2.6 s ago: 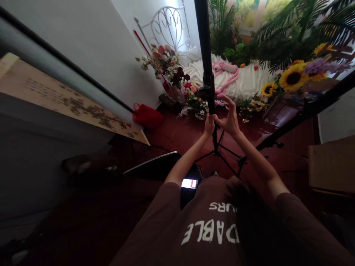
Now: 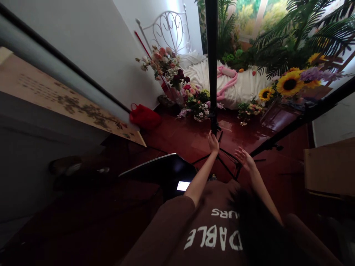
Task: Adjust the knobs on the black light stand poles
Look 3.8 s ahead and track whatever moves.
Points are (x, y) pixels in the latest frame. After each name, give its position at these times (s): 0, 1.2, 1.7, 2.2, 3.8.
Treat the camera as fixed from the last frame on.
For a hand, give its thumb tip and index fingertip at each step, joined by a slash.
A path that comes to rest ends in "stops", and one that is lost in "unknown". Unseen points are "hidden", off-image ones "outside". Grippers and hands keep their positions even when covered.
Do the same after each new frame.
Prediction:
black light stand pole: (305, 118) (315, 109) (313, 111) (312, 109) (306, 114)
left hand: (213, 133)/(213, 131) (278, 140)/(278, 140) (277, 139)/(276, 140) (277, 140)/(276, 139) (276, 142)/(273, 137)

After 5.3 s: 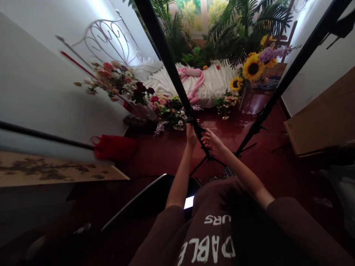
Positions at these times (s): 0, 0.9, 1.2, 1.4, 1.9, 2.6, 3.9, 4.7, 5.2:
black light stand pole: (184, 98) (184, 97) (182, 94) (182, 91) (181, 86) (182, 90) (176, 89) stops
black light stand pole: (276, 98) (276, 98) (276, 98) (276, 98) (276, 98) (276, 98) (276, 98) (281, 88) (281, 87)
right hand: (207, 129)/(202, 135) (192, 128)/(193, 117) (194, 131)/(195, 120) (201, 139)/(199, 135) (202, 135)/(201, 127) (195, 126)/(205, 133) (270, 127)/(264, 131) (269, 124)/(268, 125) (252, 114)/(254, 118)

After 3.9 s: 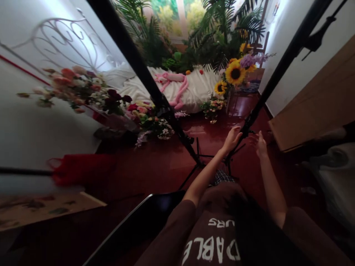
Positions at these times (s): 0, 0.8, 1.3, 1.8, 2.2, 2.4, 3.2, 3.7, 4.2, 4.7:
black light stand pole: (265, 96) (267, 95) (266, 93) (271, 85) (270, 89) (269, 90) (265, 96) (264, 97) (264, 96) (263, 101)
left hand: (240, 133)/(239, 128) (249, 129)/(248, 126) (248, 131)/(247, 124) (249, 130)/(247, 125) (248, 130)/(247, 125) (248, 130)/(248, 125) (249, 130)/(247, 126) (249, 130)/(248, 126) (249, 130)/(248, 125) (193, 153)/(193, 153)
right hand: (258, 130)/(253, 135) (258, 128)/(257, 129) (241, 120)/(242, 123) (252, 90)/(251, 100) (251, 103)/(253, 103) (250, 127)/(252, 123) (253, 129)/(253, 131) (252, 126)/(250, 128) (251, 130)/(252, 128) (258, 132)/(257, 131)

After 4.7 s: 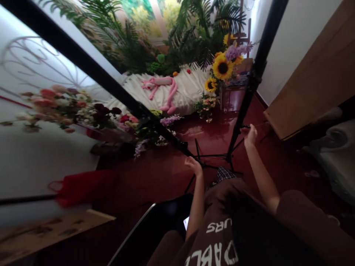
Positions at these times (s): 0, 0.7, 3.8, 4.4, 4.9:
black light stand pole: (141, 112) (147, 111) (143, 117) (146, 119) (142, 115)
left hand: (189, 156)/(190, 156) (171, 139)/(175, 138) unknown
right hand: (251, 126)/(250, 125) (186, 145)/(183, 150) (179, 146)/(179, 137) (181, 145)/(184, 143) (213, 146)/(211, 143)

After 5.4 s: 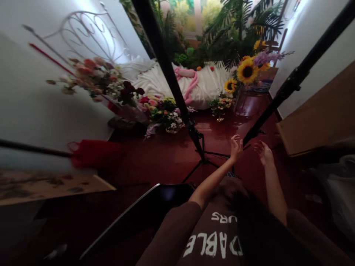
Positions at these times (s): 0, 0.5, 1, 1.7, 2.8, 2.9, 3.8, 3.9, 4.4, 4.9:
left hand: (241, 140)/(238, 136) (261, 127)/(260, 125) (262, 127)/(260, 125) (261, 128)/(259, 125) (261, 129)/(260, 123) (260, 129)/(260, 124) (261, 128)/(259, 125) (262, 129)/(259, 125) (261, 129)/(259, 126) (232, 144)/(232, 144)
right hand: (261, 142)/(260, 143) (263, 129)/(262, 134) (262, 134)/(265, 130) (278, 116)/(280, 111) (255, 123)/(261, 109) (257, 128)/(266, 114) (265, 130)/(264, 132) (264, 128)/(264, 131) stops

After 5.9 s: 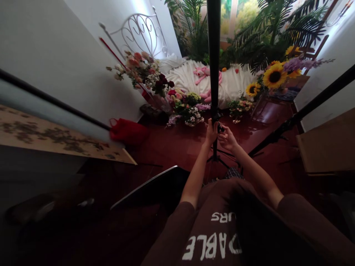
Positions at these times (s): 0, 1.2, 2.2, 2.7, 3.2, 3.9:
black light stand pole: (214, 95) (213, 89) (214, 85) stops
black light stand pole: (302, 114) (302, 114) (302, 114) (302, 114) (302, 114) (317, 101)
left hand: (216, 121)/(216, 120) (216, 109)/(216, 107) (216, 102)/(217, 100) (224, 127)/(213, 120) (264, 138)/(265, 130) (282, 133)/(281, 130)
right hand: (221, 125)/(227, 134) (223, 141)/(221, 128) (223, 123)/(223, 134) (228, 137)/(228, 144) (277, 140)/(271, 144) (285, 138)/(285, 138)

